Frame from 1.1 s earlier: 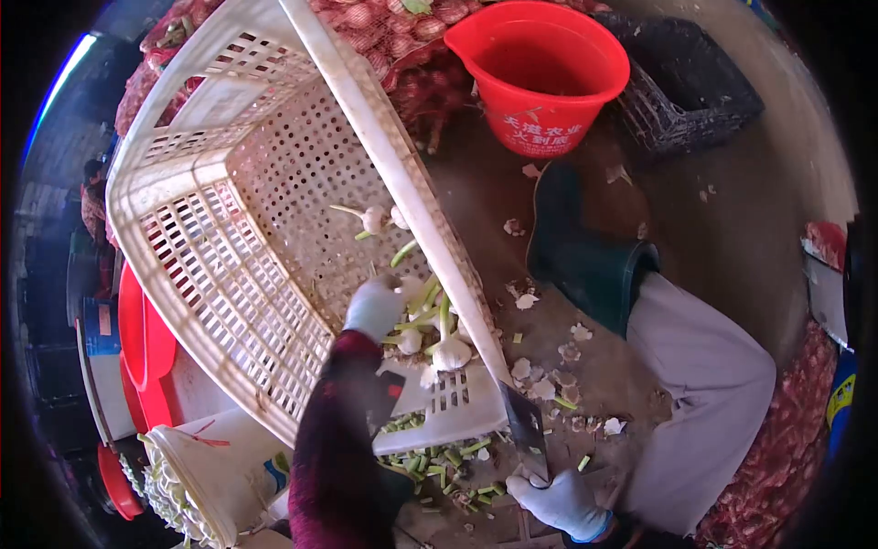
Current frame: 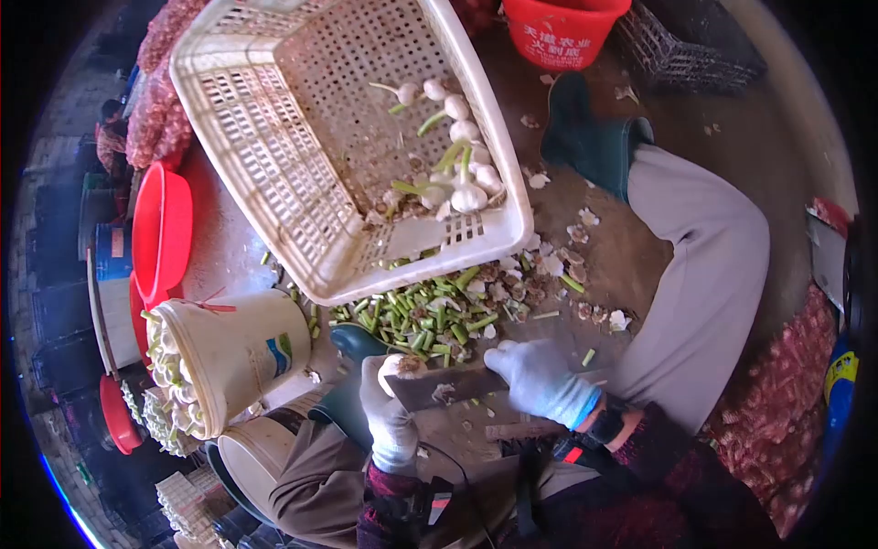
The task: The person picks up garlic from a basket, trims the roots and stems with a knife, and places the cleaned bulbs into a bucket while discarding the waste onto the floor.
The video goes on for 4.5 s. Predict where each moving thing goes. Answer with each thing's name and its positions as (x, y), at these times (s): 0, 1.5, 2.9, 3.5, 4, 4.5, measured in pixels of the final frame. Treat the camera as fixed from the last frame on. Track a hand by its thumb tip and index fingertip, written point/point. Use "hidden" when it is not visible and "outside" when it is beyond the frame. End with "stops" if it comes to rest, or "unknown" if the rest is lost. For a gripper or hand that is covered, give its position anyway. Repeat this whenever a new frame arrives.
cleaver knife: (446, 387) hidden (552, 264) (434, 404) (446, 379) (490, 365)
garlic bulb: (402, 369) (303, 370) hidden hidden hidden hidden
garlic bulb: (464, 132) (464, 132) (438, 136) (380, 373) (401, 370) (386, 363)
left hand: (418, 382)/(397, 361) (322, 382)/(295, 353) (435, 147)/(429, 125) (395, 416)/(367, 356) (414, 387)/(397, 360) (432, 387)/(383, 340)
right hand: (501, 372)/(497, 368) (513, 362)/(527, 355) (533, 310)/(545, 316) (507, 404)/(505, 388) (497, 366)/(493, 363) (508, 364)/(506, 356)

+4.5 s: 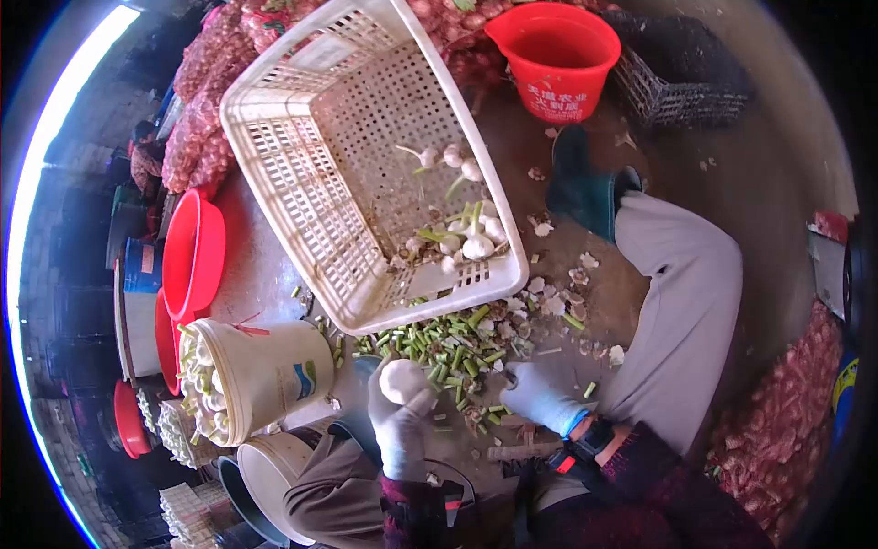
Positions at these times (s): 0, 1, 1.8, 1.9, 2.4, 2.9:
cleaver knife: (491, 390) (491, 334) (555, 290) (561, 288) (560, 275) (566, 277)
left hand: (436, 396)/(400, 360) (199, 410)/(200, 410) (478, 211)/(480, 205) (476, 227)/(477, 212) (488, 213)/(494, 209) (463, 248)/(480, 236)
right hand: (507, 388)/(506, 382) (499, 375)/(510, 370) (527, 326)/(539, 328) (529, 327)/(539, 326) (525, 319)/(543, 322) (532, 319)/(536, 324)

